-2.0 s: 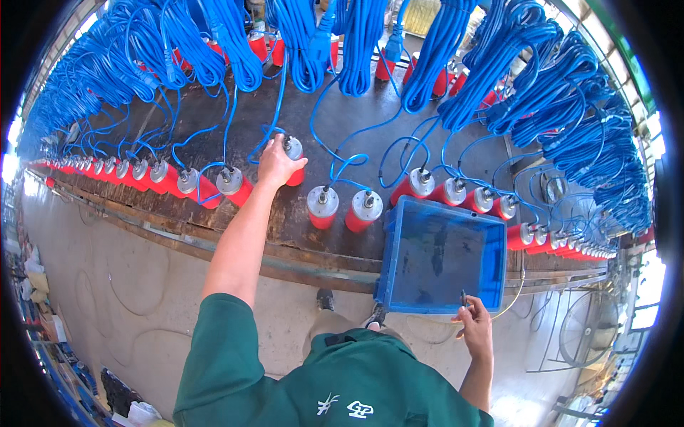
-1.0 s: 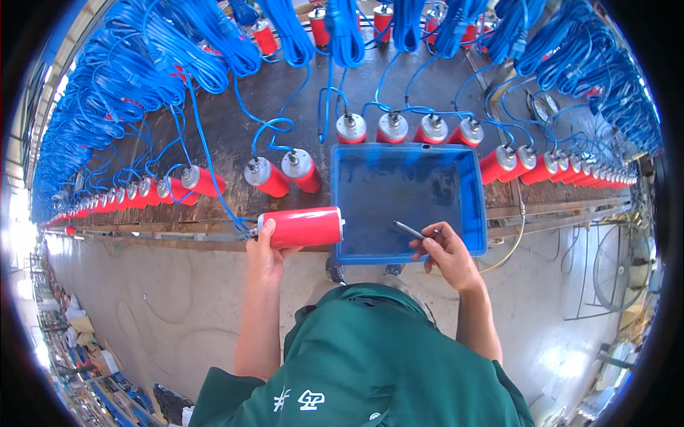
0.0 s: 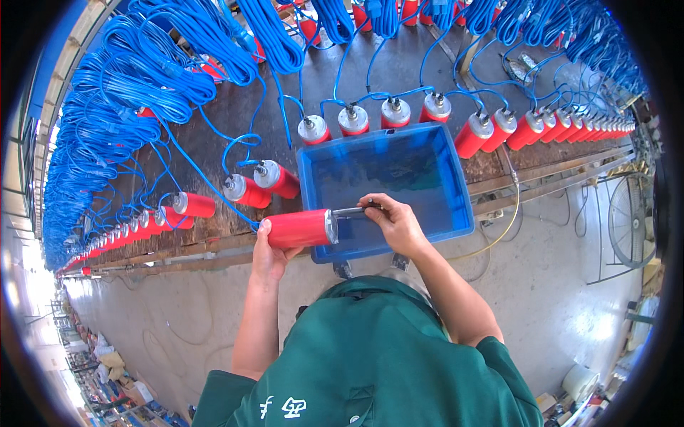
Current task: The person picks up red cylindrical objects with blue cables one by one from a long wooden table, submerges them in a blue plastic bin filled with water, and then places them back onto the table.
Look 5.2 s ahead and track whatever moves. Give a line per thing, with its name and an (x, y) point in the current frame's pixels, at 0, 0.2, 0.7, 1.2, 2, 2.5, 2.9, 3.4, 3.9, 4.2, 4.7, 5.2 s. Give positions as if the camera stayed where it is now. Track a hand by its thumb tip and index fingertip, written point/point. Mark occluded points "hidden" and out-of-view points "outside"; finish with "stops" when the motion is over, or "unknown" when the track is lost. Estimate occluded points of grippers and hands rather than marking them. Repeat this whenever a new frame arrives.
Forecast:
right hand: (368, 207)/(364, 198) (368, 202)/(365, 192) (368, 199)/(370, 211) (376, 185)/(363, 192) (373, 205)/(374, 200) (374, 205)/(379, 193) (374, 197)/(378, 215) (377, 188)/(371, 194) (374, 200)/(373, 199) (372, 185)/(376, 205) (374, 189)/(368, 200) (369, 197)/(368, 195)

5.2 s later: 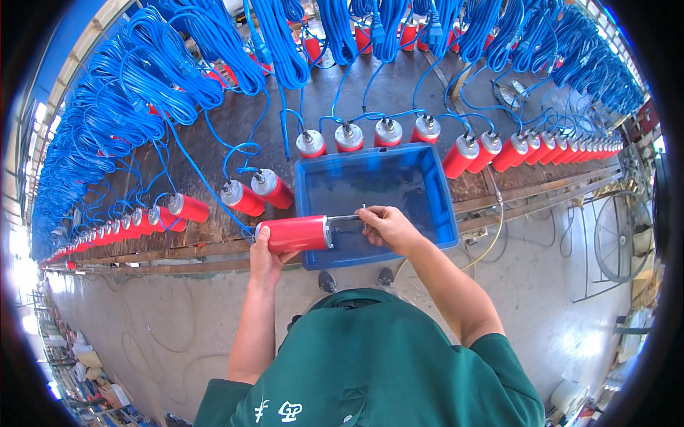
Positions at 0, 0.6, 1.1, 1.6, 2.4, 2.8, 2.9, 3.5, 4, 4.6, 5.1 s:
red cylinder with blue cable: (295, 235) (293, 233) (292, 232) (286, 237) (295, 235) (295, 235) (295, 235) (302, 231) (364, 209) (356, 215) (365, 217)
metal T-handle valve stem: (352, 218) (344, 218) (343, 212) (339, 214) (349, 212) (351, 213) (351, 213) (355, 211) (380, 205) (402, 201) (410, 206)
metal air chuck with yellow hose: (494, 183) (494, 183) (491, 182) (491, 180) (387, 217) (384, 218) (383, 217) (481, 172) (527, 197) (489, 184) (494, 188)
left hand: (263, 223)/(280, 221) (259, 221)/(275, 219) (253, 226)/(268, 221) (249, 229)/(264, 224) (260, 227)/(278, 223) (262, 226)/(279, 223) (262, 226)/(280, 224) (275, 224)/(281, 220) (349, 195)/(341, 196) (327, 220)/(324, 222) (333, 242)/(329, 233)
right hand: (360, 210)/(358, 209) (357, 216)/(359, 212) (492, 188)/(495, 184) (490, 189)/(487, 189) (389, 193)/(383, 193) (383, 198)/(375, 201) (383, 198)/(375, 202) (481, 159)/(483, 145) (519, 200)/(518, 209) (491, 191)/(491, 186) (492, 197)/(495, 189)

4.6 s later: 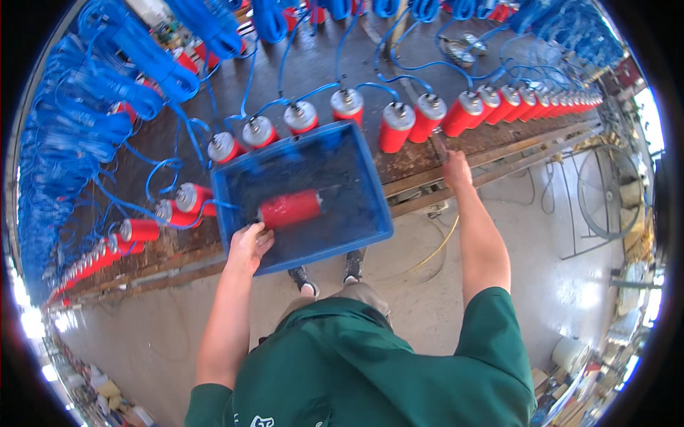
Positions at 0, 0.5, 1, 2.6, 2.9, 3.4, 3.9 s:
left hand: (259, 220)/(261, 221) (263, 246)/(259, 237) (268, 246)/(266, 246) (269, 247)/(268, 246) (269, 248)/(268, 247) (269, 247)/(267, 244) (298, 226)/(303, 194)
right hand: (446, 157)/(446, 151) (446, 166)/(449, 156) (386, 194)/(390, 177) (387, 195)/(389, 179) (387, 196)/(389, 179) (385, 196)/(387, 180) (378, 196)/(382, 181)

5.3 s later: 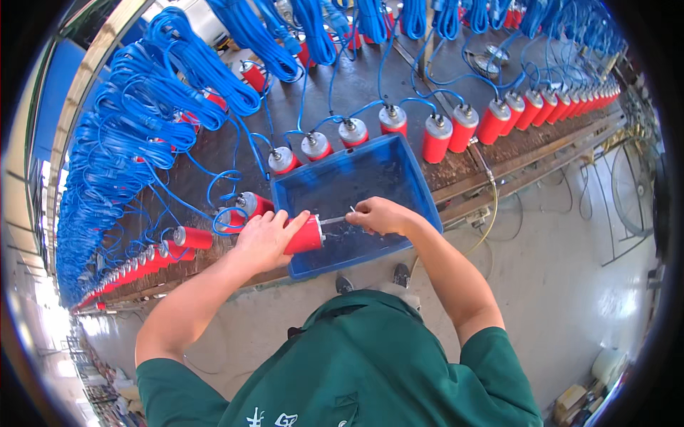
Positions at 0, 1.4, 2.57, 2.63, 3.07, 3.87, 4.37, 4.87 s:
red cylinder with blue cable: (293, 236) (288, 252) (291, 253) (292, 253) (291, 252) (292, 253) (290, 250) (260, 270)
metal T-handle valve stem: (340, 219) (347, 224) (334, 231) (331, 232) (329, 233) (333, 214) (330, 229) (350, 219)
left hand: (288, 253)/(304, 208) (295, 266)/(301, 223) (298, 267)/(303, 224) (297, 267)/(303, 224) (296, 266)/(302, 226) (296, 265)/(301, 224) (275, 267)/(261, 258) (245, 272)/(244, 263)
right hand: (348, 213)/(360, 219) (354, 226)/(353, 209) (332, 235)/(340, 227) (331, 237)/(335, 225) (330, 238)/(335, 226) (319, 236)/(325, 217) (311, 253)/(315, 228) (325, 240)/(329, 212)

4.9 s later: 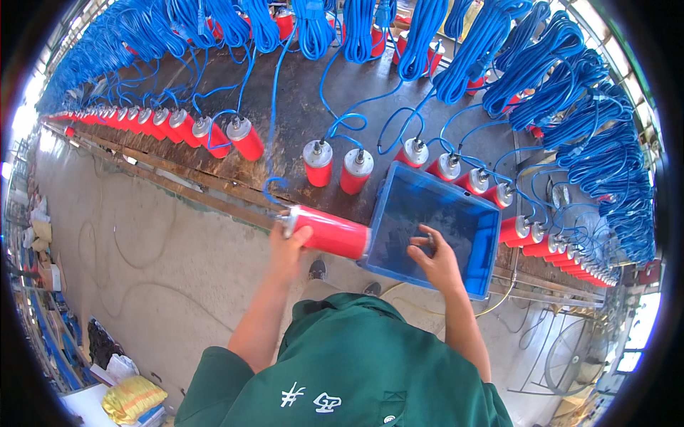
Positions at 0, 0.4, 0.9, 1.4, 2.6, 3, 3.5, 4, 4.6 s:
red cylinder with blue cable: (328, 233) (265, 176) (283, 145) stops
red cylinder with blue cable: (317, 163) (317, 163) (317, 163) (318, 161) (358, 223) stops
metal T-handle valve stem: (431, 242) (461, 261) (462, 279) (461, 276) (430, 261) (420, 236) stops
left hand: (308, 223)/(302, 209) (276, 172)/(253, 154) (294, 146)/(276, 122) (328, 174)/(305, 139) (334, 198)/(342, 203) (334, 197)/(345, 201) (334, 196)/(346, 202) (339, 197)/(349, 202) (340, 200)/(348, 204)
right hand: (409, 248)/(421, 225) (444, 255)/(451, 245) (447, 271)/(453, 264) (451, 279)/(452, 278) (439, 272)/(436, 256) (433, 245)/(427, 235) (433, 237)/(426, 228) (445, 222)/(426, 232) (437, 236)/(430, 233)

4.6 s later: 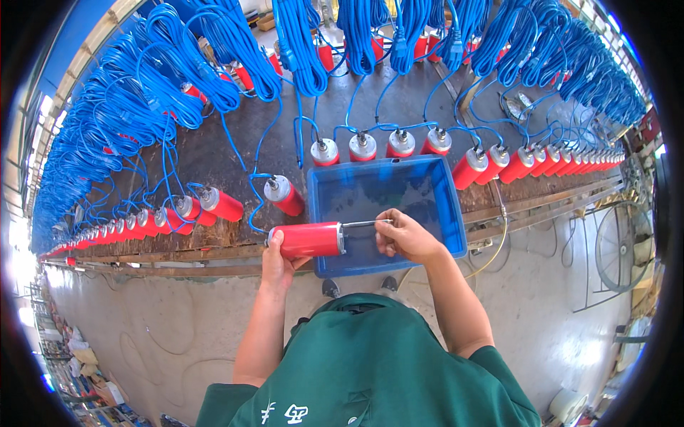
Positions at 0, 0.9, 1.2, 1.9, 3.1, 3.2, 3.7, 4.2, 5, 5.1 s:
metal T-handle valve stem: (368, 223) (364, 224) (367, 225) (365, 224) (367, 224) (366, 224) (366, 221) (365, 220) (355, 222) (353, 224)
right hand: (378, 217)/(377, 216) (375, 213)/(376, 221) (376, 219)/(375, 223) (377, 210)/(373, 216) (376, 207)/(373, 213) (373, 224)/(377, 210) (374, 227)/(376, 208) (377, 234)/(375, 210) (427, 193)/(425, 193) (473, 188)/(474, 185)

